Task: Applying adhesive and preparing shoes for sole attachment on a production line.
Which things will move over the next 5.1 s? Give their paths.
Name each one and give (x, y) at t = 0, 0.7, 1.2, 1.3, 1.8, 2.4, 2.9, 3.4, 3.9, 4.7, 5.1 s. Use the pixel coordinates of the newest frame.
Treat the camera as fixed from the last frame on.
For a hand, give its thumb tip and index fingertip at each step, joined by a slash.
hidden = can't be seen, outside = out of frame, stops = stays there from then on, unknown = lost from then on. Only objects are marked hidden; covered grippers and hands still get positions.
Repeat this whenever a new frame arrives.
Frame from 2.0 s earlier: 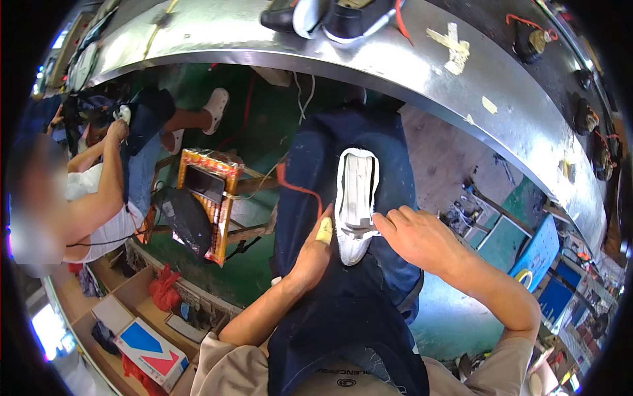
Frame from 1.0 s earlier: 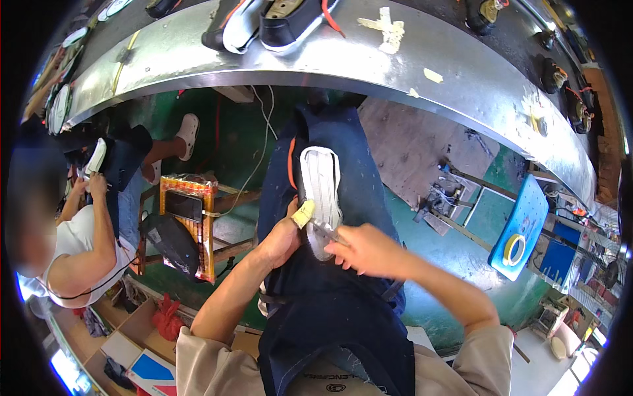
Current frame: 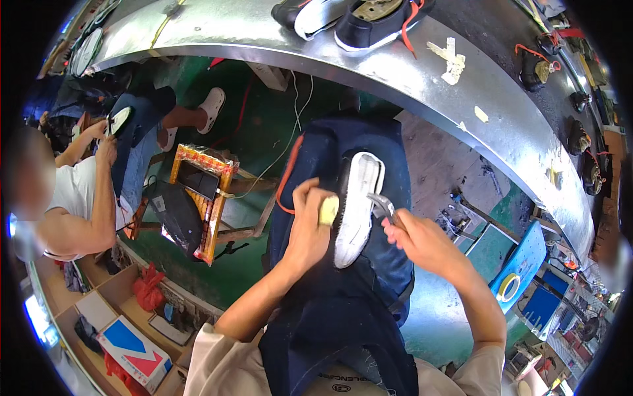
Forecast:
metal lasting pliers: (387, 209) (362, 204) (397, 183) (397, 180) (391, 182) (355, 224) (363, 222) (358, 225) (359, 256) (375, 225) (355, 219)
black shoe with red laces: (357, 209) (346, 207) (325, 203) (319, 229) (317, 203) (356, 214) (358, 216) (340, 211) (350, 216) stops
left hand: (322, 217)/(331, 192) (336, 198)/(329, 160) (327, 197)/(319, 159) (322, 235)/(335, 190) (275, 169)/(285, 162) (332, 197)/(335, 176) (338, 208)/(336, 176) (335, 215)/(323, 183) (340, 223)/(328, 185) (329, 209)/(322, 179) (330, 198)/(335, 179)
right hand: (385, 230)/(396, 228) (357, 220)/(367, 224) (383, 185)/(387, 192) (386, 184)/(388, 194) (384, 192)/(380, 190) (366, 240)/(376, 234) (386, 244)/(389, 234) (355, 242)/(362, 247) (361, 269)/(375, 270) (373, 235)/(377, 245) (346, 235)/(354, 236)

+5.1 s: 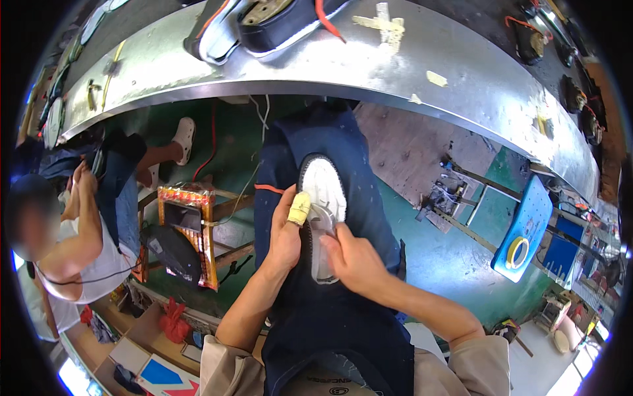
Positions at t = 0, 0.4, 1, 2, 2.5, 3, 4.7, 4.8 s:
metal lasting pliers: (328, 224) (351, 217) (469, 85) stops
black shoe with red laces: (322, 217) (316, 221) (307, 223) (282, 228) (294, 215) (296, 224) (316, 214) (347, 233)
black shoe with red laces: (285, 22) (285, 22) (285, 22) (285, 22) (285, 22) (285, 22) (285, 22) (303, 11)
left hand: (301, 206)/(304, 185) (313, 196)/(300, 179) (316, 181)/(311, 158) (271, 187)/(288, 207) (312, 234)/(309, 234) (320, 242)/(332, 228) (251, 115)/(235, 83) (269, 60)/(240, 26)
right hand: (323, 241)/(334, 239) (351, 226)/(348, 231) (363, 207)/(376, 183) (353, 232)/(366, 227) (358, 265)/(369, 259) (341, 218)/(344, 214) (321, 241)/(346, 202) (368, 254)/(374, 214)

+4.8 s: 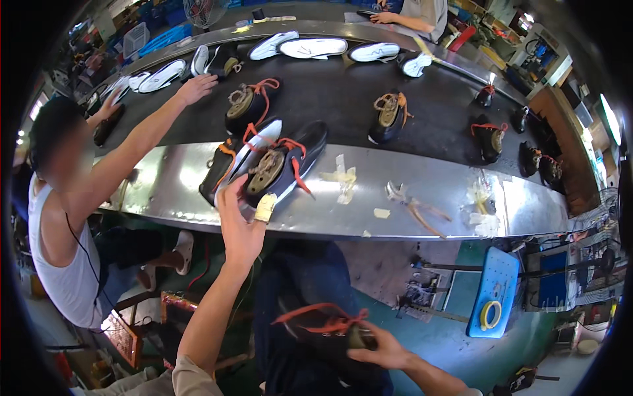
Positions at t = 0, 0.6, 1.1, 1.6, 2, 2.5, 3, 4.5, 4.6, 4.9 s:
metal lasting pliers: (413, 207) (413, 207) (413, 207) (413, 207) (408, 202) (321, 315) (317, 310) (320, 338) (314, 343) (325, 346)
black shoe with red laces: (326, 335) (434, 154) stops
black shoe with red laces: (285, 166) (252, 323) (289, 345) (277, 346) (304, 317) (302, 322) (302, 324) (321, 314) (317, 317) (315, 312)
left hand: (262, 206)/(240, 177) (223, 333)/(186, 290) (292, 362)/(276, 332) (277, 354)/(252, 321) (296, 300)/(297, 276) (293, 306)/(290, 281) (289, 309)/(292, 284) (296, 335)/(299, 317) (297, 336)/(305, 323) (300, 319)/(319, 316)
right hand: (349, 350)/(352, 320) (410, 172)/(415, 156) (306, 341)/(305, 330) (361, 329)/(352, 341) (416, 213)/(423, 198) (318, 321)/(315, 327) (320, 327)/(329, 323) (344, 348)/(346, 343) (335, 352)/(341, 346) (324, 353)/(333, 354)

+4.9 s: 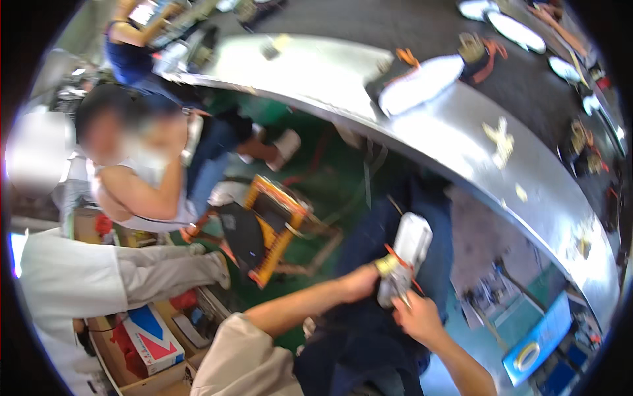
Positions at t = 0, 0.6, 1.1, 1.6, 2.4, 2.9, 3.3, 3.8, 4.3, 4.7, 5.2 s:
metal lasting pliers: (402, 295) (420, 292) (439, 265) (411, 268) (439, 232) (450, 249) (424, 292) (415, 272) (407, 279) (394, 310) (405, 308)
black shoe with red laces: (405, 257) (408, 253) (407, 269) (399, 268) (399, 262) (361, 280) (399, 267) (404, 270) (396, 265) (401, 269) (409, 268)
left hand: (392, 257)/(407, 264) (389, 279)/(386, 259) (383, 262)/(391, 243) (387, 258)/(385, 230) (401, 267)/(396, 221) (332, 251)/(335, 236) (387, 233)/(399, 233) (390, 255)/(394, 233) (390, 267)/(384, 237) (393, 271)/(390, 242) (401, 272)/(393, 235)
right hand: (394, 302)/(400, 306) (414, 306)/(424, 306) (434, 283)/(443, 285) (398, 284)/(409, 286) (430, 247)/(439, 249) (433, 252)/(430, 254) (419, 301)/(414, 306) (420, 289)/(426, 290) (399, 299)/(405, 305) (395, 323)/(407, 318) (400, 320)/(410, 319)

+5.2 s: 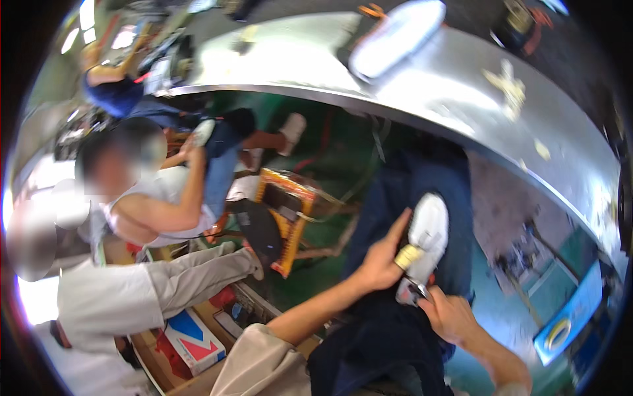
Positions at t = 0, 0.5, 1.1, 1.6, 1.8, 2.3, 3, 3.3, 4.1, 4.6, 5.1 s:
metal lasting pliers: (420, 291) (432, 278) (418, 261) (568, 163) (576, 170) stops
black shoe with red laces: (423, 246) (432, 242) (412, 246) (409, 250) (407, 246) (414, 238) (414, 241) (406, 238) stops
left hand: (415, 251)/(403, 212) (421, 281)/(406, 219) (397, 232)/(397, 214) (391, 206)/(412, 193) (406, 211)/(410, 188) (438, 241)/(440, 247) (412, 243)/(408, 235) (410, 255)/(422, 261) (402, 251)/(415, 237) (398, 254)/(407, 244) (386, 240)/(390, 230)
right hand: (419, 303)/(430, 300) (433, 281)/(442, 276) (413, 275)/(416, 274) (535, 206)/(542, 190) (421, 272)/(438, 259) (480, 272)/(460, 294) (403, 310)/(409, 303) (389, 316)/(390, 310) (445, 205)/(455, 203) (411, 246)/(418, 241) (425, 258)/(433, 250)

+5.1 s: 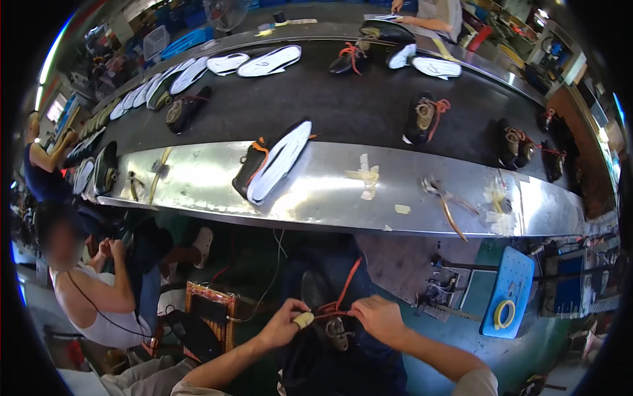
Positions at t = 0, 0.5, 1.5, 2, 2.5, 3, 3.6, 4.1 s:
metal lasting pliers: (444, 201) (444, 201) (444, 201) (444, 198) (444, 196) (363, 276) (350, 300) (340, 300)
black shoe with red laces: (325, 311) (383, 287) (487, 136) stops
black shoe with orange laces: (272, 163) (272, 163) (272, 163) (272, 163) (266, 174) (308, 305) (327, 313) (325, 313)
black laceless shoe with white insole: (402, 56) (402, 56) (409, 66) (335, 150) (325, 168) stops
black laceless shoe with white insole: (437, 67) (437, 67) (451, 76) (393, 153) (392, 170) stops
left hand: (308, 316)/(309, 309) (285, 245)/(291, 225) (395, 81)/(385, 74) (318, 209)/(305, 187) (264, 203)/(236, 175) (299, 279)/(290, 252) (314, 290)/(315, 268) (298, 302)/(307, 270)
right hand: (345, 320)/(350, 312) (392, 313)/(393, 277) (449, 81)/(440, 69) (399, 192)/(402, 164) (441, 199)/(453, 186) (354, 294)/(354, 279) (350, 308)/(345, 302) (338, 309)/(344, 309)

